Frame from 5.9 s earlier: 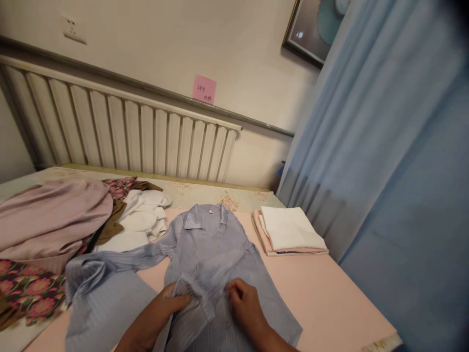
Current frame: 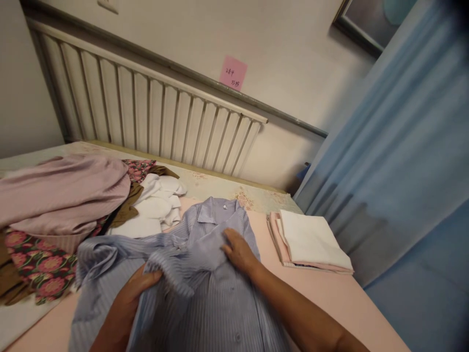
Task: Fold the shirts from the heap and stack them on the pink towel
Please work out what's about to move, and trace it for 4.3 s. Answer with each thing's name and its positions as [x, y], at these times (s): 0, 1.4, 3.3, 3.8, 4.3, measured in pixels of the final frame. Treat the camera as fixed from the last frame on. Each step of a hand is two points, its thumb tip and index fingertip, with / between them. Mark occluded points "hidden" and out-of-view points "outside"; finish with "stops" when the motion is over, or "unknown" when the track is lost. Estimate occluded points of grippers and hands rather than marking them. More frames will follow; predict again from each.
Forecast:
blue striped shirt: [216, 275] [220, 294] [221, 268] [220, 262] [219, 264]
right hand: [223, 246]/[223, 232] outside [247, 207]/[244, 210] [233, 215]/[236, 214] [233, 222]/[233, 214]

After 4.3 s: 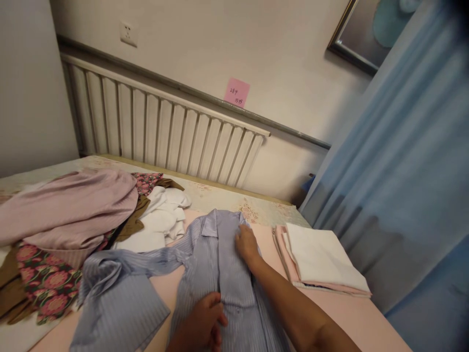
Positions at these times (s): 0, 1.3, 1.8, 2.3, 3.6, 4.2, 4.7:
blue striped shirt: [224, 283] [213, 295] [217, 307] [234, 294] [247, 331] [268, 345] [261, 332]
right hand: [238, 236]/[237, 227] [109, 279]/[105, 278] [237, 216]/[241, 210] [284, 262]/[281, 260] [302, 272]/[296, 260] [319, 193]/[317, 184] [319, 196]/[318, 190]

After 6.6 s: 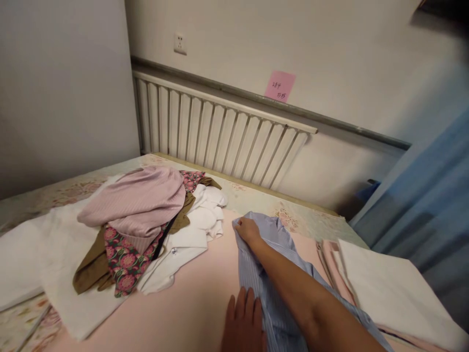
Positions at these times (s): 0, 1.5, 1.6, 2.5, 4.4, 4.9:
blue striped shirt: [277, 286] [275, 285] [275, 285] [276, 286] [279, 297] [280, 297]

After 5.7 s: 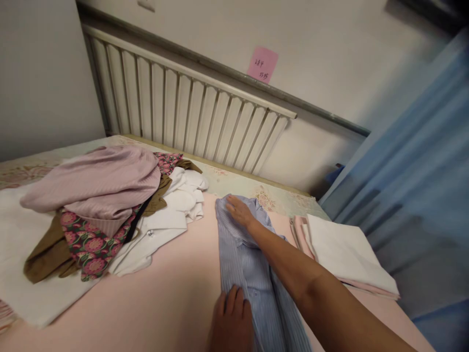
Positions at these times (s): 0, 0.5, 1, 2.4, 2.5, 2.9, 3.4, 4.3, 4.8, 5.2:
blue striped shirt: [252, 271] [258, 279] [257, 280] [255, 273] [255, 272] [256, 276] [260, 281] stops
left hand: [250, 318]/[250, 303] [243, 313]/[251, 305] [244, 306]/[251, 302] [241, 307]/[249, 311] [240, 307]/[249, 310] [242, 305]/[250, 309] [242, 301]/[249, 300] stops
right hand: [227, 205]/[224, 200] [308, 269]/[299, 264] [343, 304]/[338, 291] [311, 254]/[308, 257] [308, 256]/[305, 260] [317, 282]/[313, 269] outside/[334, 346] outside/[338, 348] stops

